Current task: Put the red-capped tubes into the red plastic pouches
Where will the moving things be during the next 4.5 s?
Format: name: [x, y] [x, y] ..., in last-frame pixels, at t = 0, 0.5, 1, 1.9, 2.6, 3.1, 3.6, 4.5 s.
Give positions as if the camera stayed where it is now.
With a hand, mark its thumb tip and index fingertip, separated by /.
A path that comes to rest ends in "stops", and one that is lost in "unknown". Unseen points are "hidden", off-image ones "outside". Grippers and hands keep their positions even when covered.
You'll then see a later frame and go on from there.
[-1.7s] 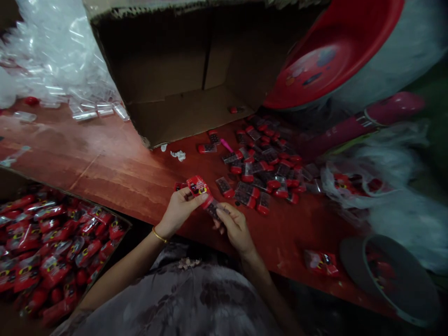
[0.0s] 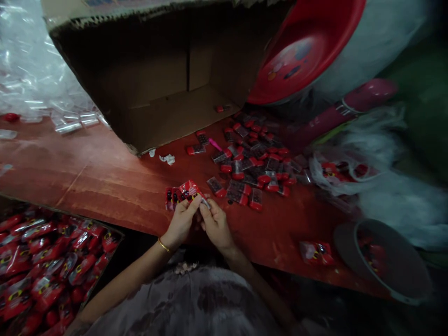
red plastic pouch: hidden hidden [190, 197] [197, 188] [186, 193] [186, 194] [186, 196] [199, 196]
red-capped tube: [216, 187] [216, 187] [216, 187] [216, 187] [217, 185] [223, 198] [216, 201] [224, 196]
left hand: [200, 195]/[207, 203] [198, 197]/[200, 200] [125, 205]/[130, 189] [196, 197]/[192, 183] [193, 188]/[191, 192] [190, 191]/[190, 195] [190, 190]/[191, 196] [199, 191]/[197, 196]
right hand: [201, 205]/[199, 211] [196, 203]/[196, 208] [223, 192]/[223, 181] [202, 196]/[197, 202] [214, 188]/[218, 180] [227, 199]/[226, 190] [217, 203]/[216, 197] [220, 201]/[216, 202]

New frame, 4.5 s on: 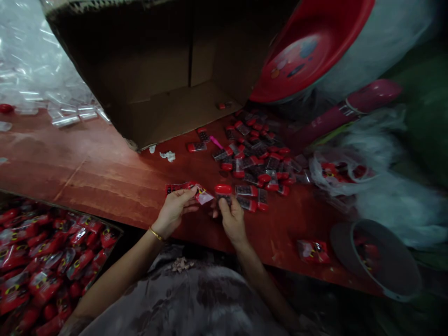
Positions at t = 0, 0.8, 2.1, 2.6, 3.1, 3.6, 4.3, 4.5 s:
red plastic pouch: [199, 193] [201, 196] [191, 182] [182, 190] hidden hidden hidden hidden
red-capped tube: [223, 193] [217, 210] [206, 198] [193, 198] hidden hidden hidden hidden
red plastic pouch: hidden hidden hidden hidden [188, 195] [192, 195] [210, 192] [205, 188]
red-capped tube: [246, 203] [246, 203] [246, 203] [246, 203] [236, 200] [226, 197] [230, 187] [230, 189]
left hand: [199, 188]/[197, 193] [201, 189]/[200, 195] [205, 189]/[206, 191] [198, 196]/[198, 195] [95, 198]/[104, 190] [194, 192]/[196, 187] [218, 195]/[214, 197] [215, 189]/[210, 193]
right hand: [220, 199]/[216, 200] [217, 217]/[216, 200] [202, 200]/[207, 187] [192, 202]/[196, 198] [230, 199]/[234, 194] [221, 197]/[224, 190] [223, 198]/[217, 206] [223, 192]/[229, 191]

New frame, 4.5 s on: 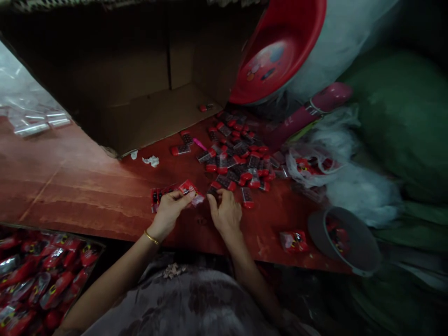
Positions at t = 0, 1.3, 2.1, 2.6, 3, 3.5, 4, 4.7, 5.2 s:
red-capped tube: [214, 190] [208, 209] [204, 204] [205, 205] [206, 208] [201, 205] [200, 206] [198, 207] [200, 203]
left hand: [198, 193]/[194, 196] [201, 200]/[199, 199] [202, 201]/[199, 202] [206, 201]/[204, 205] [212, 204]/[209, 212] [202, 198]/[202, 209] [204, 198]/[205, 207] [201, 197]/[204, 199] [200, 199]/[204, 206]
right hand: [207, 194]/[214, 193] [218, 200]/[206, 207] [215, 201]/[204, 205] [215, 199]/[208, 211] [215, 203]/[204, 206] [210, 202]/[202, 205] unknown

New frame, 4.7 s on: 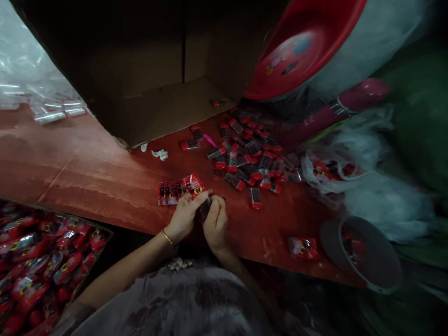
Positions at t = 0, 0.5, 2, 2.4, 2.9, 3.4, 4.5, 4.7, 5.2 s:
red plastic pouch: [195, 187] [197, 184] [74, 171] stops
red plastic pouch: hidden hidden [192, 186] [199, 181] [208, 174] [209, 181] [213, 191] stops
red-capped tube: [235, 182] [235, 182] [235, 182] [235, 182] [235, 182] [235, 182] [236, 212] [231, 217] [224, 213]
left hand: [209, 193]/[212, 195] [208, 195]/[211, 203] [196, 187]/[192, 175] [199, 180]/[199, 172] [204, 184]/[201, 167] [210, 183]/[203, 185] [210, 187]/[205, 192] [212, 191]/[209, 195] [213, 192]/[211, 192]
right hand: [215, 201]/[208, 200] [219, 196]/[212, 197] [218, 189]/[220, 182] [221, 188]/[220, 182] [211, 180]/[202, 181] [217, 179]/[212, 181] [237, 216]/[231, 215] [231, 217]/[226, 218] [224, 214]/[221, 217]

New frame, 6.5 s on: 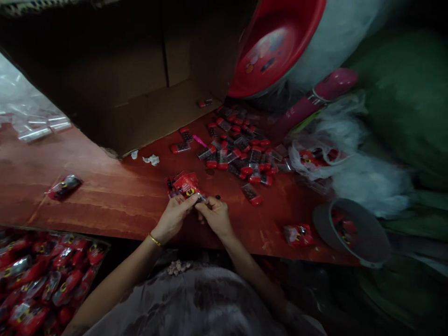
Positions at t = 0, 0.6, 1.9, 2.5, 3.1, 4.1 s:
red plastic pouch: [188, 188] [121, 186] [116, 186] stops
red plastic pouch: hidden [190, 183] [206, 186] [205, 184] [207, 190] [208, 197]
red-capped tube: [251, 194] [248, 191] [245, 189] [237, 204] [228, 214] [218, 218]
left hand: [199, 196]/[197, 205] [132, 181]/[138, 183] [210, 192]/[203, 195] [206, 188]/[198, 194] [207, 191]/[203, 199] [209, 195]/[204, 204]
right hand: [194, 200]/[200, 209] [242, 192]/[249, 184] [213, 190]/[208, 200] [235, 209]/[240, 202] [221, 219]/[219, 213] [212, 221]/[211, 221]

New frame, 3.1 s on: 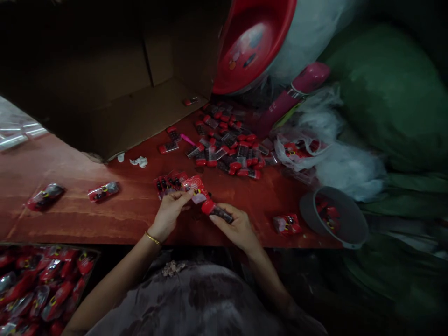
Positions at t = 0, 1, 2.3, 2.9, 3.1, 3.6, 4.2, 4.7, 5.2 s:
red plastic pouch: [195, 189] [195, 196] [181, 192] [83, 184] stops
red-capped tube: [217, 211] [208, 216] [195, 199] hidden hidden hidden hidden hidden hidden
red plastic pouch: hidden hidden hidden [182, 183] [182, 182] [189, 183] [186, 173] [195, 181] [187, 183]
left hand: [196, 190]/[193, 198] [197, 194]/[194, 203] [196, 197]/[197, 207] [113, 177]/[129, 174] [184, 186]/[180, 176] [185, 186]/[185, 179] [181, 180]/[179, 182] [192, 180]/[190, 181] [189, 179]/[187, 180]
right hand: [212, 216]/[210, 211] [202, 220]/[202, 220] [194, 202]/[198, 205] [223, 173]/[225, 161] [215, 184]/[221, 172] [196, 188]/[195, 181] [196, 176]/[191, 183] [205, 178]/[200, 187] [234, 180]/[220, 169]

